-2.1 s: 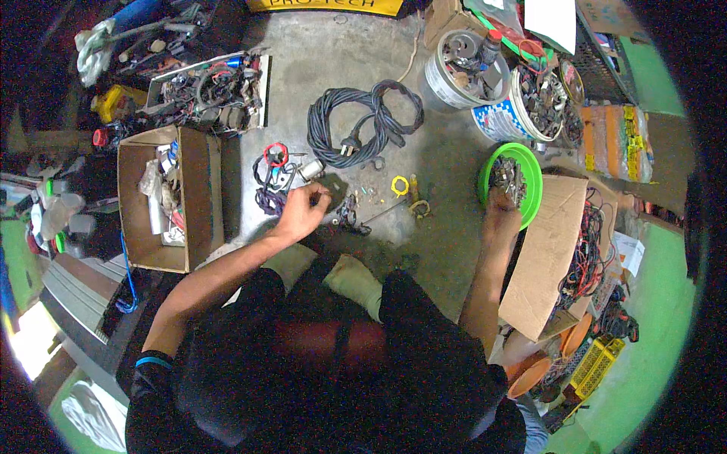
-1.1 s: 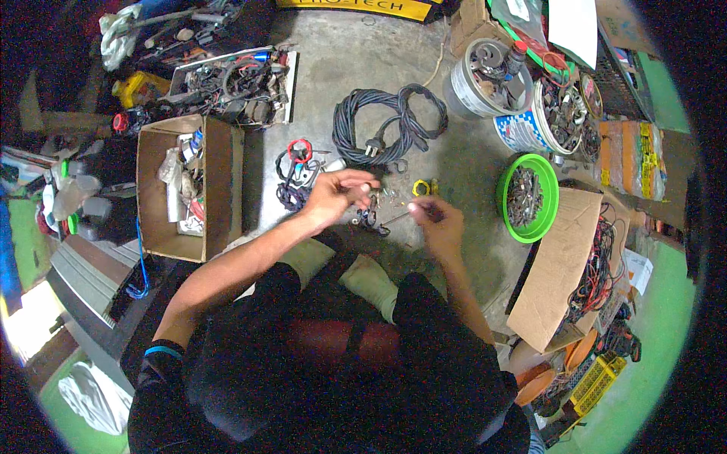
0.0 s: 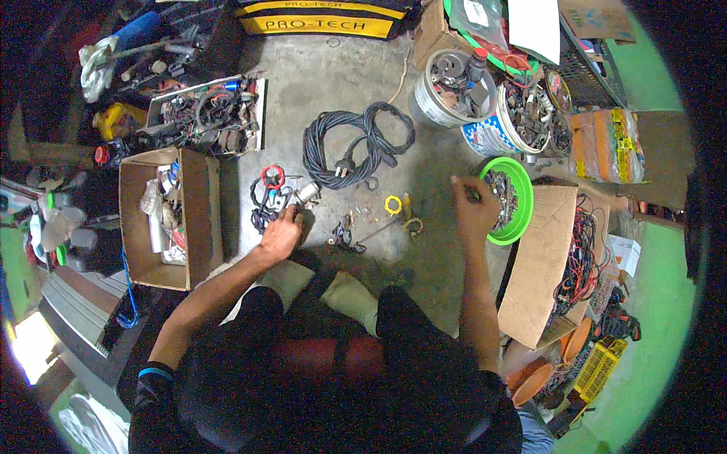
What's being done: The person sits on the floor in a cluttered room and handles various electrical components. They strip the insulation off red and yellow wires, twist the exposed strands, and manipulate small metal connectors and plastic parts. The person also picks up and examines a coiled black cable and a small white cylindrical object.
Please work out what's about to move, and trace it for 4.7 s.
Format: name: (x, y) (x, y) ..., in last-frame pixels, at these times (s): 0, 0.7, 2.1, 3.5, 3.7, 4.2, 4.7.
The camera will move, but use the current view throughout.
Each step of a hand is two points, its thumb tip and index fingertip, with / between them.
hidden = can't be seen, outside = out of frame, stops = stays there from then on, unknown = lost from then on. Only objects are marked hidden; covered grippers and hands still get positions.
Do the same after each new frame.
bunch of dark metal clips: (343, 235) (343, 235) (358, 225) (394, 228) (395, 220) (395, 205) hidden
black cylindrical part with metal rim: hidden (307, 227) (332, 239) (326, 230) stops
left hand: (295, 227)/(296, 218) (313, 232)/(307, 218) (334, 249)/(343, 229) (334, 244)/(338, 227) (331, 242)/(337, 224) (329, 241)/(331, 226) (332, 243)/(336, 229)
right hand: (457, 179)/(464, 181) (429, 176)/(435, 171) (362, 224)/(356, 212) (399, 211)/(390, 207) (394, 211)/(389, 203) (401, 195)/(404, 187) (442, 90)/(442, 83)

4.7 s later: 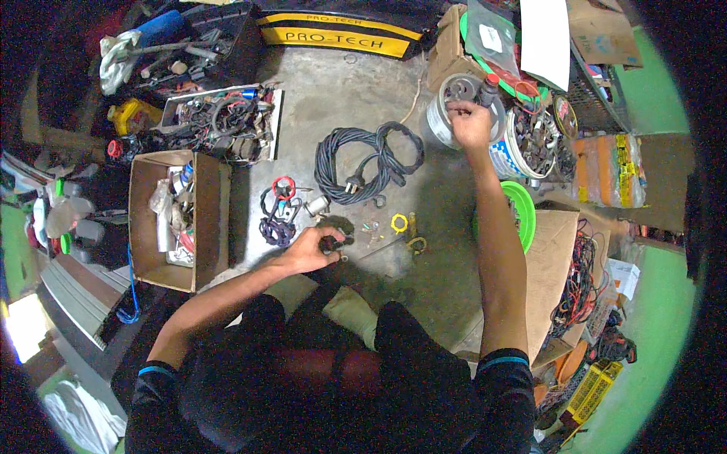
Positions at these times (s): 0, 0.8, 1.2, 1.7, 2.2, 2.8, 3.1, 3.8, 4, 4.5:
short red wire: hidden hidden hidden hidden hidden hidden (353, 230) (349, 252) stops
black cylindrical part with metal rim: (329, 243) (333, 235) (345, 236) hidden hidden hidden hidden hidden hidden hidden
left hand: (338, 256)/(342, 242) (337, 246)/(341, 226) (343, 246)/(348, 224) (344, 243)/(343, 221) (328, 272)/(344, 259) (325, 244)/(333, 232) (331, 225)/(329, 216) (329, 231)/(331, 225) (326, 233)/(329, 227) (328, 229)/(328, 221)
right hand: (451, 112)/(452, 104) (450, 119)/(456, 114) (359, 237)/(359, 237) (447, 156)/(442, 168) (400, 233)/(405, 223) (387, 228)/(387, 214) (378, 237)/(377, 223) (366, 231)/(367, 222) stops

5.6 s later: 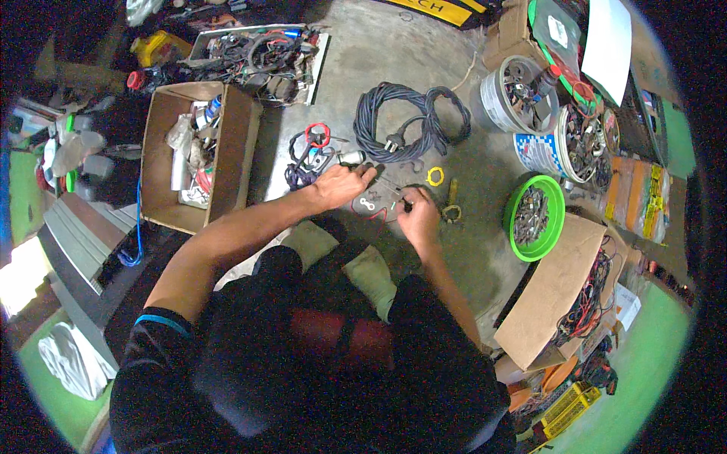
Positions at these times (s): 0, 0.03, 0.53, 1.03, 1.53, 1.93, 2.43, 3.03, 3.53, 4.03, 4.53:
short red wire: (371, 215) (371, 215) (369, 215) (371, 215) (373, 213) (374, 214) (384, 174) (377, 175) (378, 174) (400, 189) (399, 214)
left hand: (355, 184)/(367, 170) (356, 184)/(368, 170) (366, 181)/(369, 170) (370, 178)/(362, 176) (364, 197)/(359, 187) (343, 207)/(354, 199) (352, 195)/(356, 188) (342, 203)/(352, 192) (350, 202)/(355, 194) (361, 210)/(374, 207) (364, 206)/(378, 204)
right hand: (401, 203)/(405, 192) (403, 202)/(406, 191) (405, 197)/(406, 198) (426, 197)/(426, 197) (526, 225)/(524, 224) (431, 215)/(434, 204) (413, 219)/(413, 210) (396, 199)/(398, 191) (414, 202)/(422, 197) (519, 211)/(536, 206) (422, 216)/(415, 208)

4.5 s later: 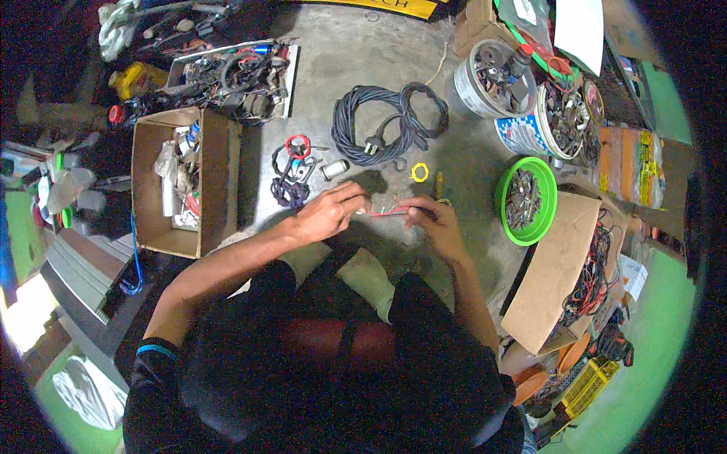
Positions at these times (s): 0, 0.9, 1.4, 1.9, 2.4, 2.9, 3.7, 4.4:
short red wire: (386, 213) outside outside outside outside outside outside outside
left hand: (350, 210)/(364, 206) outside outside outside/(405, 445) (411, 448)/outside outside outside unknown
right hand: (410, 212)/(402, 206) (595, 421)/outside (546, 413)/(546, 434) (457, 441)/(456, 422) outside outside outside/(381, 452) outside

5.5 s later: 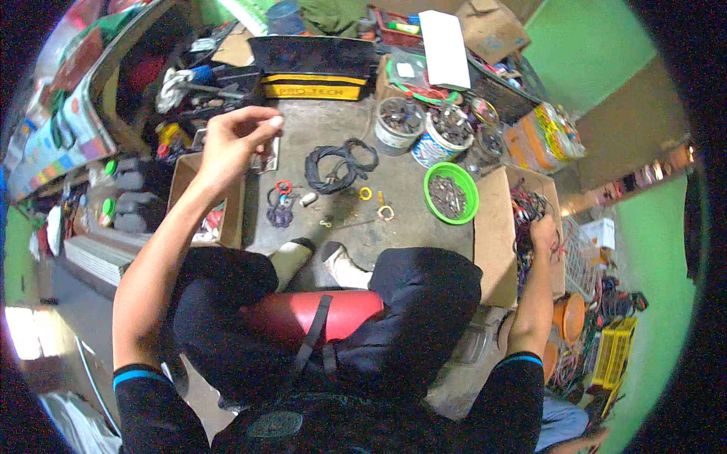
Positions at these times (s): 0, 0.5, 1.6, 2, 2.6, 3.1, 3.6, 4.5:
coiled yellow wire: (366, 194) (366, 194) (298, 110) (259, 257) outside outside outside outside
left hand: (278, 121)/(278, 119) (273, 159)/(276, 149) (278, 151)/(276, 137) (271, 188)/(295, 180) (336, 392)/(324, 389) (318, 453)/(324, 428) (299, 423)/(260, 364) (310, 410)/(266, 365)
right hand: (535, 217)/(542, 217) (428, 128)/(425, 124) (316, 111)/(323, 106) (311, 191)/(319, 166) (340, 415)/(346, 402) (362, 453)/(367, 435) (345, 419)/(350, 394) (330, 412)/(336, 406)

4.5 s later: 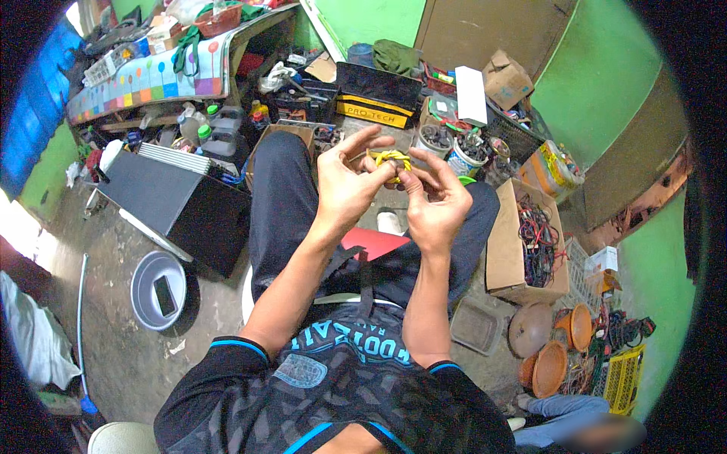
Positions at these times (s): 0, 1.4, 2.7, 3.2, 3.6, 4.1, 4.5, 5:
coiled yellow wire: (392, 166) (399, 170) (397, 174) (392, 184) (383, 185) (396, 184) (408, 191) (382, 187)
left hand: (393, 164)/(378, 128) (392, 165)/(384, 162) (393, 163)/(393, 145) (370, 159)/(366, 149) (375, 159)/(369, 164) (388, 176)/(390, 165) (394, 194)/(393, 182) (384, 184)/(386, 171)
right hand: (402, 173)/(410, 154) (417, 180)/(433, 170) (405, 187)/(415, 179) (401, 183)/(407, 166) (397, 189)/(399, 176) (406, 181)/(410, 170) (409, 182)/(411, 174) (391, 193)/(393, 183)

